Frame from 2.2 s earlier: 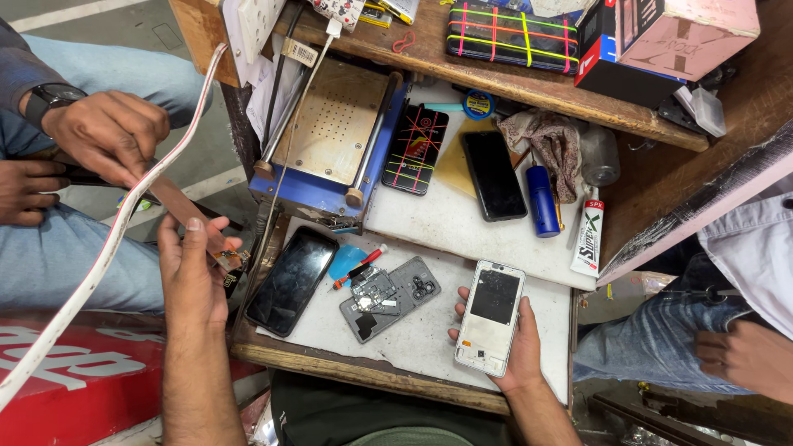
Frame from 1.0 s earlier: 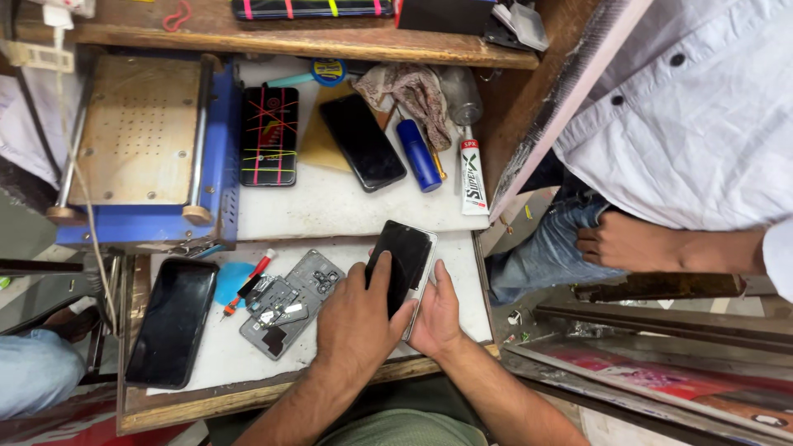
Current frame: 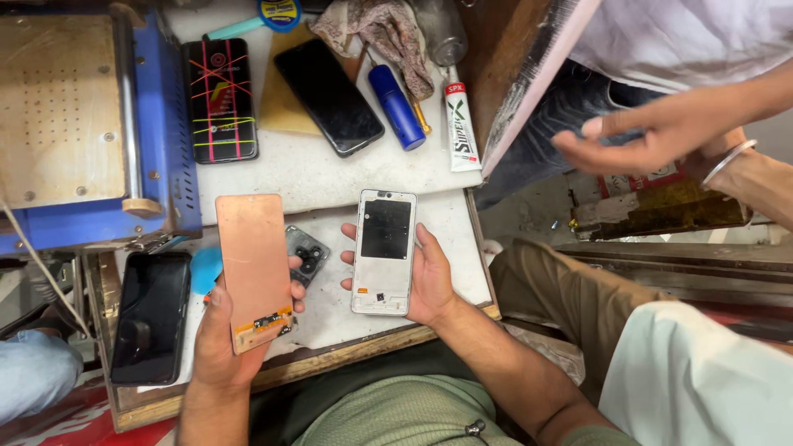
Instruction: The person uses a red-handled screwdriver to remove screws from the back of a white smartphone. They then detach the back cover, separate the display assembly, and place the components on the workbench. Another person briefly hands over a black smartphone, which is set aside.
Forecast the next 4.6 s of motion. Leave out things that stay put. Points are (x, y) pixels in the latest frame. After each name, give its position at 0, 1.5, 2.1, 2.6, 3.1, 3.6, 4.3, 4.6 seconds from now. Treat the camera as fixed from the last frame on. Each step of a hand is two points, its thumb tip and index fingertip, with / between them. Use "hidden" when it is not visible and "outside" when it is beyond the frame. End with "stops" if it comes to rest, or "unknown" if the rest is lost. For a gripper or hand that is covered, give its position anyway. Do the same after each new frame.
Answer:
white phone mid-frame with black patch: (383, 253) (392, 271) stops
black display panel with copper back: (255, 270) (323, 85) (322, 96) (322, 96) (322, 96) (322, 96) (393, 100) (416, 102)
white phone back cover with grey inside: (301, 256) (301, 256) (301, 256) (289, 278) (309, 302) (304, 291) (295, 292) (297, 285)
black motherboard cover plate: (261, 281) (261, 281) (261, 281) (261, 281) (296, 279) (275, 244) stops
small grey speaker module: (280, 296) (280, 296) (280, 296) (280, 296) (311, 304) hidden hidden hidden
left hand: (210, 288)/(266, 245) (353, 130)/(323, 89) (274, 318)/(236, 277) (290, 327)/(250, 278) (303, 339)/(271, 294) (270, 307)/(284, 298) (255, 313)/(291, 299) (258, 311)/(288, 295)
right hand: (421, 220)/(363, 212) (448, 263)/(436, 233) (452, 294)/(438, 267) (344, 157)/(321, 165) (342, 168)/(320, 161) (391, 162)/(355, 170) (457, 169)/(477, 76) (469, 152)/(478, 89)

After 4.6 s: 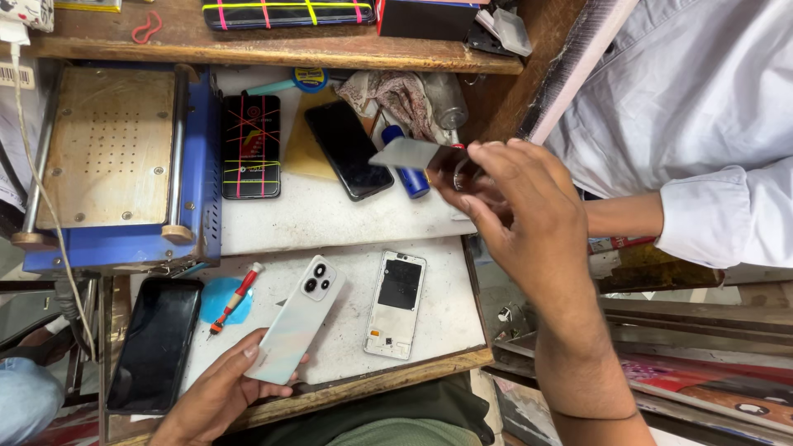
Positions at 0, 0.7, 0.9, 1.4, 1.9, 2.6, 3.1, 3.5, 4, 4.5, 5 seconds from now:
black display panel with copper back: (428, 157) (346, 150) stops
white phone back cover with grey inside: (296, 320) (303, 328) (297, 319) (304, 298) (307, 297) (299, 295) stops
left hand: (253, 346)/(283, 332) (266, 357)/(300, 337) (258, 358)/(303, 322) (273, 342)/(310, 297) (298, 346)/(318, 291) (294, 348)/(314, 287) stops
right hand: (468, 203)/(478, 151) (385, 292)/(378, 259) (351, 324)/(355, 269) (329, 338)/(319, 295) (400, 312)/(390, 300) (432, 294)/(424, 287) (438, 289)/(429, 279) (438, 283)/(437, 251) (440, 278)/(436, 256) stops

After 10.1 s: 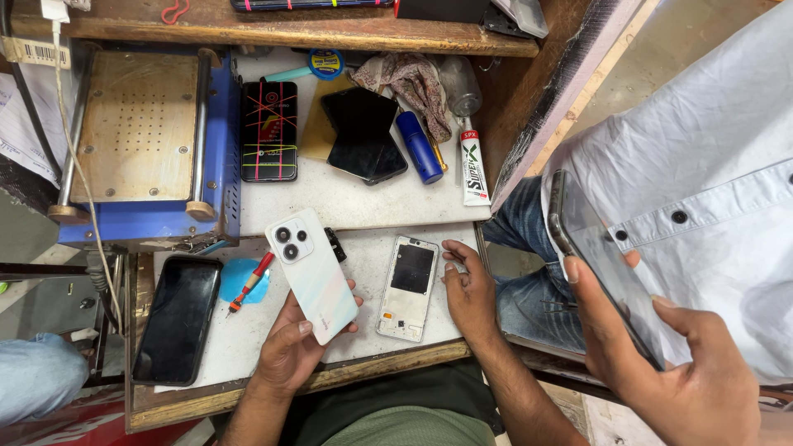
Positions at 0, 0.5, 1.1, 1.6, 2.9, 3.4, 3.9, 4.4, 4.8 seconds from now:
white phone mid-frame with black patch: (408, 289) (408, 289) (408, 289) (408, 289) (408, 289) (408, 289) (408, 289) (395, 295) (385, 305)
white phone back cover with grey inside: (312, 276) (311, 276) (311, 276) (312, 276) (252, 316) (260, 305) stops
left hand: (311, 326)/(324, 267) (310, 327)/(322, 268) (310, 327)/(324, 268) (312, 325)/(324, 268) (261, 370)/(226, 330) (385, 337)/(360, 299) (420, 322)/(417, 269) (397, 331)/(369, 279) (356, 299)/(353, 278)
right hand: (449, 267)/(447, 245) (449, 267)/(447, 245) (449, 267)/(448, 244) (448, 266)/(446, 244) (448, 266)/(450, 238) (452, 265)/(453, 235) (467, 285)/(473, 256) (427, 262)/(390, 242) (420, 275)/(382, 250)

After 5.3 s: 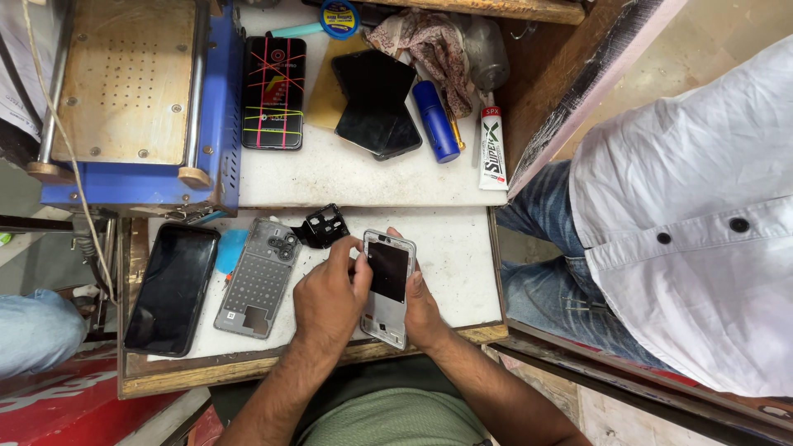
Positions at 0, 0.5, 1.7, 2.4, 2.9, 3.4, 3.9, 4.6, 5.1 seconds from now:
white phone mid-frame with black patch: (387, 289) (387, 288) (389, 288) (388, 288) (389, 287) (391, 287) (392, 287) (419, 277) (412, 284)
left hand: (362, 260)/(355, 245) (362, 257)/(359, 231) (364, 244)/(363, 231) (365, 253)/(364, 228) (366, 266)/(364, 228) (367, 274)/(365, 228) (367, 280)/(363, 230) (375, 296)/(371, 271) (377, 291)/(376, 274)
right hand: (417, 276)/(393, 235) (417, 275)/(392, 235) (417, 272)/(394, 234) (418, 269)/(395, 233) (420, 269)/(396, 233) (422, 271)/(397, 234) (425, 271)/(400, 232) (470, 263)/(440, 214) (457, 271)/(428, 222)

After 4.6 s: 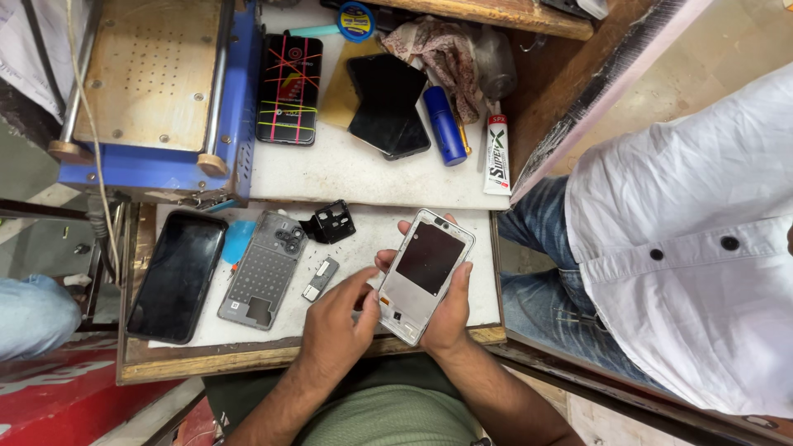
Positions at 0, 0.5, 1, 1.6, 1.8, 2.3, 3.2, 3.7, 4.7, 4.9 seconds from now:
white phone mid-frame with black patch: (421, 276) (415, 282) (419, 277) (411, 277) (400, 290) (413, 279) (411, 282) (414, 278) (415, 272) (420, 266)
left hand: (375, 294)/(373, 270) (377, 290)/(377, 273) (379, 290)/(379, 268) (376, 273)/(362, 241) (377, 244)/(369, 230) (378, 272)/(374, 239) (383, 262)/(379, 259) (384, 265)/(385, 256) (384, 268)/(389, 252) (379, 281)/(382, 253)
right hand: (472, 265)/(442, 216) (458, 272)/(431, 224) (463, 268)/(438, 219) (459, 254)/(413, 221) (443, 264)/(396, 240) (456, 262)/(422, 223) (454, 263)/(421, 224) (456, 263)/(425, 222) (458, 256)/(426, 215) (467, 249)/(433, 209)

